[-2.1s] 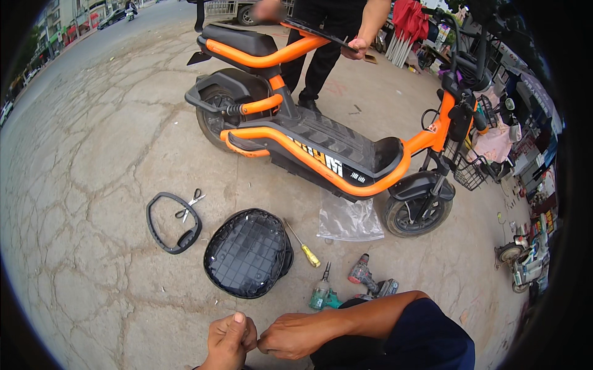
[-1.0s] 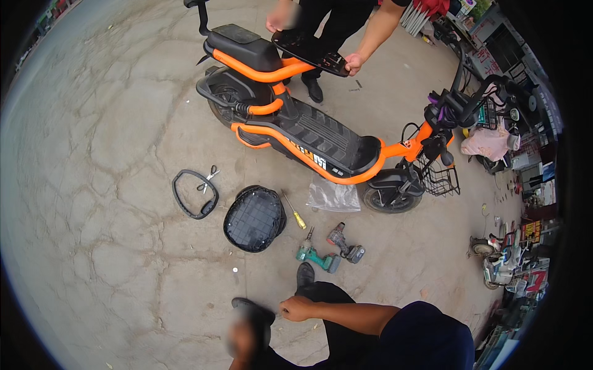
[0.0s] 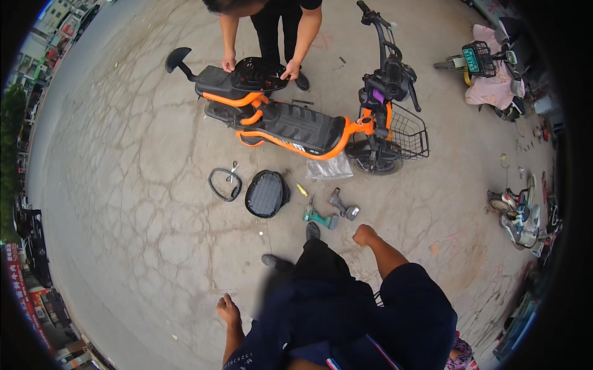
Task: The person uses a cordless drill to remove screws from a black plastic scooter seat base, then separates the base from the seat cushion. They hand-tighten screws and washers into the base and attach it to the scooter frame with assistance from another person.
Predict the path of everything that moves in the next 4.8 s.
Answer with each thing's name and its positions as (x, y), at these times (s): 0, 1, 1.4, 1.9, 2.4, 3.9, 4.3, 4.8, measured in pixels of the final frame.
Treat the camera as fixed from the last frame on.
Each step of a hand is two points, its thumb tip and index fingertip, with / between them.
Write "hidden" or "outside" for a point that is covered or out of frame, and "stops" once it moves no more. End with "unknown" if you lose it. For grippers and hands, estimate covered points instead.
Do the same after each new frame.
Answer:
left hand: (223, 295)/(228, 306) (183, 249)/(186, 261) (153, 241)/(153, 250) (130, 204)/(132, 211) (125, 179)/(125, 179) (163, 74)/(164, 74) (197, 57)/(191, 58) (252, 72)/(254, 75)
right hand: (353, 236)/(357, 237) (324, 237)/(329, 237) (251, 253)/(252, 253) (224, 223)/(227, 223) (141, 183)/(142, 177) (177, 75)/(173, 80) (257, 108)/(255, 108) (269, 113)/(267, 111)

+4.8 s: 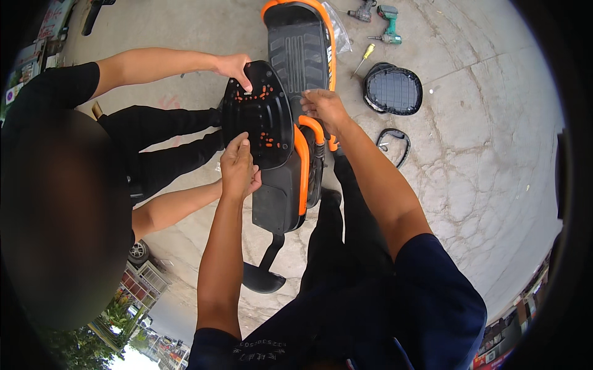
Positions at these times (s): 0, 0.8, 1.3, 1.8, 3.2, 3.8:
black perforated metal base plate: (258, 115) (268, 107) (262, 110) (262, 109) (267, 107) (258, 104)
left hand: (246, 141)/(249, 138) (249, 99)/(249, 100) (248, 101)/(247, 98) (250, 101)/(248, 98) (248, 100)/(247, 98) (244, 107)/(240, 103)
right hand: (306, 92)/(302, 98) (265, 90)/(259, 92) (262, 92)/(258, 93) (263, 90)/(258, 93) (265, 90)/(261, 92) (269, 89)/(261, 91)

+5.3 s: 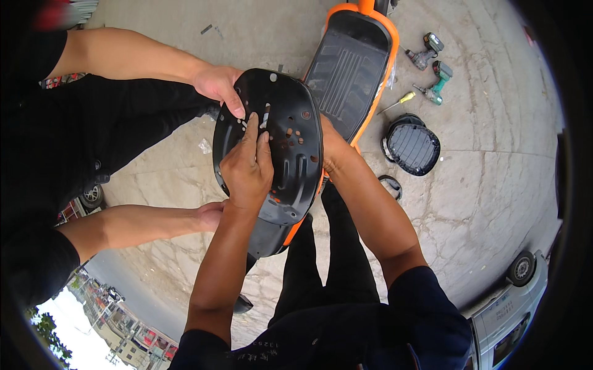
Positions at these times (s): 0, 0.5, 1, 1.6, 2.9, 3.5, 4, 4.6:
black perforated metal base plate: (274, 148) (253, 145) (243, 152) (211, 153) (223, 180) (269, 189) (258, 178) (247, 208)
silver bolt with washer: hidden (287, 99) (254, 106) (223, 114) (223, 114) (252, 118) (238, 117) (187, 124)
left hand: (262, 135)/(254, 117) (282, 164)/(277, 144) (287, 179)/(285, 166) (287, 250)/(287, 239) (199, 257)/(199, 239) (260, 138)/(253, 127) (243, 131)/(240, 124) (181, 142)/(192, 139)
right hand: (281, 113)/(273, 111) (294, 108)/(291, 91) (269, 127)/(254, 119) (264, 172)/(270, 174) (257, 202)/(261, 191) (286, 215)/(278, 198) (281, 209)/(273, 195) (260, 233)/(262, 221)

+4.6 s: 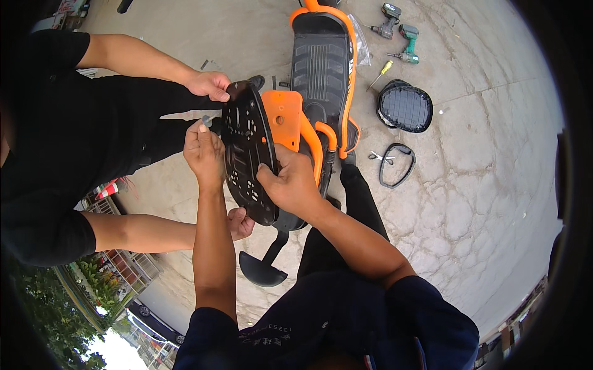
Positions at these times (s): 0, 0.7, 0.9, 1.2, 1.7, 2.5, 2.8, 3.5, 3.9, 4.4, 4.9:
black perforated metal base plate: (250, 153) (218, 161) (242, 165) (241, 169) (292, 131) (289, 130) (291, 130) (289, 132) (287, 133) (283, 132) (289, 132)
silver bolt with washer: (206, 121) hidden hidden hidden (193, 175) (261, 154) (269, 114) (280, 98) stops
left hand: (203, 125)/(210, 124) (213, 147)/(222, 148) (234, 140)/(244, 141) (212, 154)/(220, 145) (192, 179)/(200, 182) (260, 157)/(263, 153) (271, 118)/(271, 116) (281, 100)/(277, 98) (281, 105)/(275, 96) (267, 178)/(276, 175) (273, 170)/(288, 183)
right hand: (263, 168)/(264, 161) (192, 219)/(184, 181) (259, 149)/(276, 118) (260, 144)/(261, 139) (311, 118)/(322, 117) (307, 116)/(313, 117) (305, 118)/(312, 118) (303, 121)/(310, 125) (300, 121)/(305, 121) (322, 114)/(331, 121) (321, 144)/(321, 143)

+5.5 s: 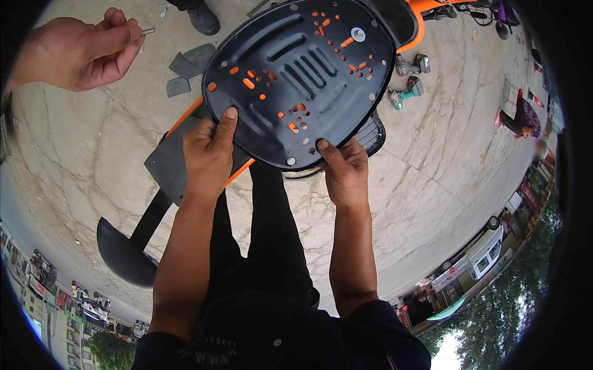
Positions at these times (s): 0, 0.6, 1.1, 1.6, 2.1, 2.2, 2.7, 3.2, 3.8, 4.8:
black perforated metal base plate: (298, 81) (297, 86) (298, 86) (297, 86) (293, 90) (294, 91) (296, 95) (298, 87) (299, 78) (298, 81)
left hand: (234, 107)/(235, 135) (239, 110)/(243, 127) (237, 110)/(243, 125) (228, 105)/(236, 110) (235, 112)/(241, 117) (234, 118)/(239, 122) (241, 132)/(246, 136) (238, 122)/(244, 125) (234, 100)/(241, 103) (239, 108)/(245, 109)
right hand: (327, 136)/(323, 132) (343, 118)/(335, 105) (344, 119)/(336, 105) (338, 114)/(330, 100) (345, 116)/(336, 102) (346, 118)/(337, 103) (352, 128)/(348, 113) (351, 127)/(344, 108) (346, 122)/(338, 108) unknown

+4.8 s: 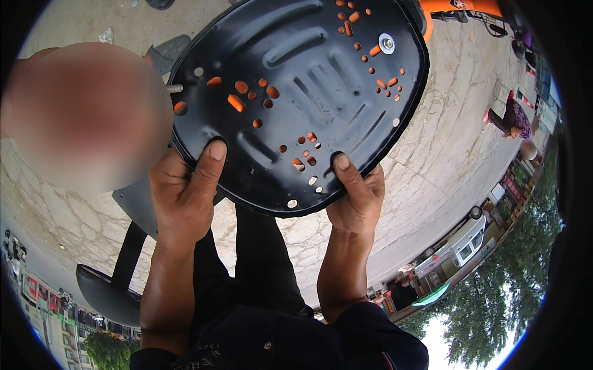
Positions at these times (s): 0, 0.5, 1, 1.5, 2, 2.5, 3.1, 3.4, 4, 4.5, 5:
black perforated metal base plate: (299, 102) (304, 95) (303, 96) (303, 95) (303, 93) (308, 88) (301, 92) (304, 93) (309, 94) (314, 92) (310, 73)
left hand: (218, 142)/(226, 140) (226, 144)/(231, 134) (224, 133)/(229, 122) (176, 83)/(191, 86) (175, 67)/(188, 67) (164, 45)/(179, 42) (222, 142)/(235, 134) (220, 118)/(235, 113) (199, 65)/(225, 65) (200, 69)/(216, 86) (217, 112)/(221, 132)

